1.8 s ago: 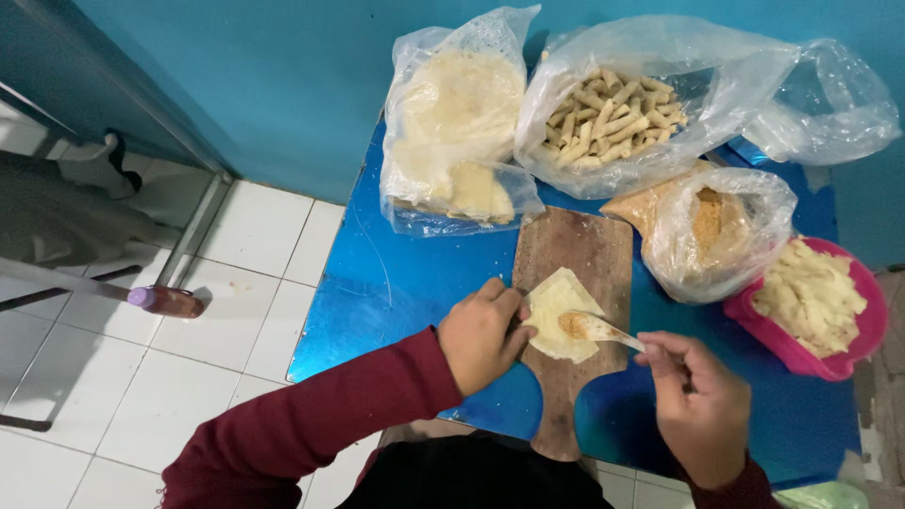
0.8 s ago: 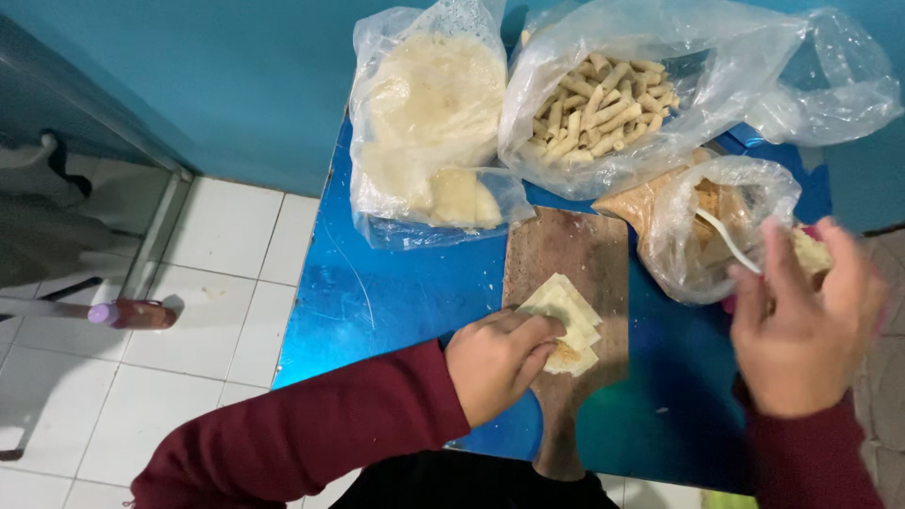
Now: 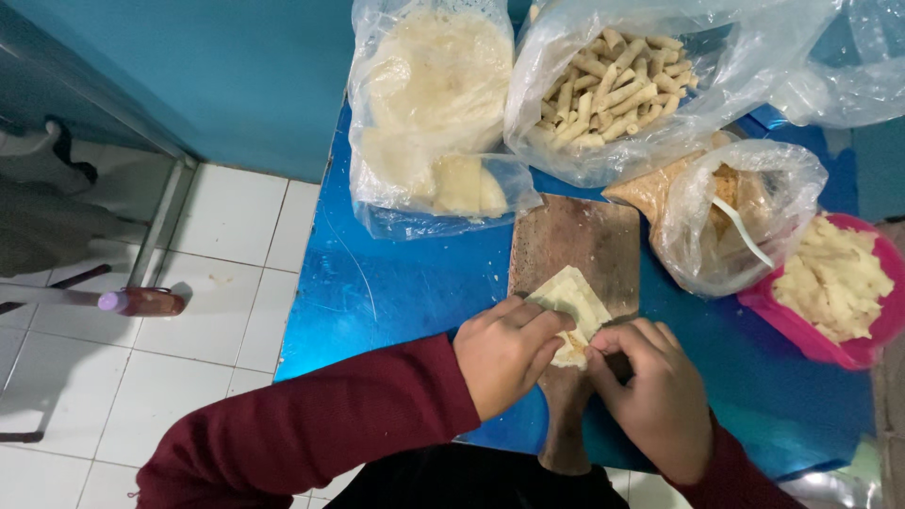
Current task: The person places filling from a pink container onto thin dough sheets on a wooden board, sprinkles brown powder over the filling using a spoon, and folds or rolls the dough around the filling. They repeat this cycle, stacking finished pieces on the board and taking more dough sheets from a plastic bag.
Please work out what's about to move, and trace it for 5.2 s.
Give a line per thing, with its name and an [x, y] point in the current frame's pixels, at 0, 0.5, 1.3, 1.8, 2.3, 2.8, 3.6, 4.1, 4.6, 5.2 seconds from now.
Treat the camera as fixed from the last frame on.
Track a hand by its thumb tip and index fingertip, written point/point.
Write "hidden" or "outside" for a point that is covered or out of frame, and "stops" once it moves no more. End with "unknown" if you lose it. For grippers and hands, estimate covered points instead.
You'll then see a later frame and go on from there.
white plastic spoon: [737, 222] [737, 222] [737, 222] [737, 222] [737, 222] [737, 222] [737, 222] [737, 222] [737, 222] [741, 185]
thin pale dough sheet: [573, 314] [573, 304] [566, 297] [566, 309] [564, 309] [564, 309] [559, 292] [592, 251] hidden hidden
left hand: [556, 346]/[568, 326] [552, 354]/[566, 341] [551, 332]/[544, 324] [544, 363]/[555, 332] [539, 342]/[545, 334] [537, 340]/[551, 321] [536, 320]/[535, 293] [540, 301]/[534, 280] [542, 289]/[538, 267] [536, 292]/[525, 266]
right hand: [588, 355]/[600, 345] [598, 350]/[600, 335] [575, 338]/[584, 338] [564, 370]/[564, 347] [574, 346]/[577, 337] [577, 346]/[571, 331] [564, 329]/[560, 298] [599, 256]/[600, 252] [730, 189]/[748, 175] [716, 177]/[718, 169]

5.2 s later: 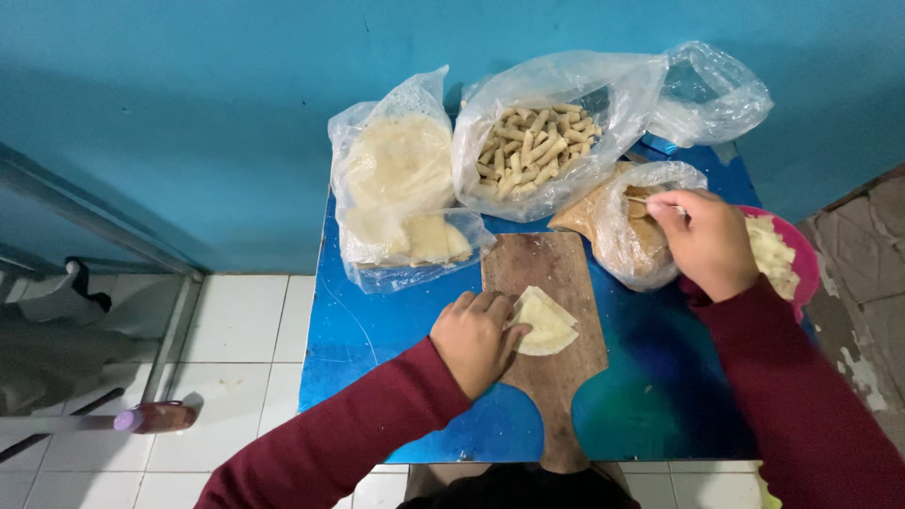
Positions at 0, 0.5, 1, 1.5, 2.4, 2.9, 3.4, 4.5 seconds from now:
white plastic spoon: [660, 204] [695, 221] [589, 315] [570, 337] [656, 235] stops
thin pale dough sheet: [543, 322] [543, 322] [543, 322] [543, 322] [541, 309] stops
left hand: [524, 331]/[509, 310] [531, 341]/[513, 324] [524, 346]/[512, 320] [519, 349]/[508, 326] [535, 354]/[538, 342] [529, 365]/[539, 345] [537, 367]/[536, 349] [521, 341]/[520, 332]
right hand: [651, 203]/[653, 197] [737, 213]/[723, 213] [639, 313]/[623, 314] [605, 380]/[590, 362] [562, 360]/[574, 351] [565, 365]/[560, 343] [555, 359]/[553, 342] [543, 346]/[539, 334]

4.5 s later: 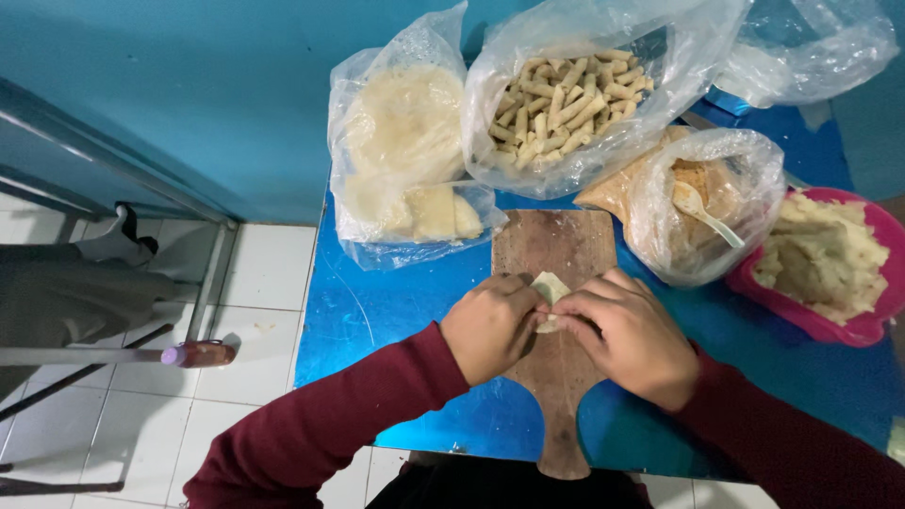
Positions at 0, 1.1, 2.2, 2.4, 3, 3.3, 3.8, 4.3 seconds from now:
white plastic spoon: [706, 216] [706, 216] [706, 216] [706, 213] [707, 207] [710, 180] [717, 163] [738, 180]
thin pale dough sheet: [550, 296] [550, 288] [578, 253] [596, 192] hidden hidden hidden hidden
left hand: [540, 316]/[540, 306] [538, 305]/[539, 297] [542, 289]/[534, 260] [540, 285]/[535, 272] [537, 292]/[528, 273] [530, 293]/[521, 280] [536, 293]/[528, 282] [536, 298]/[525, 277]
right hand: [564, 324]/[561, 310] [564, 303]/[563, 293] [603, 251]/[588, 234] [620, 177]/[608, 172] [719, 229]/[735, 214] [702, 195]/[698, 172] [734, 154]/[729, 145] [786, 176]/[769, 167]

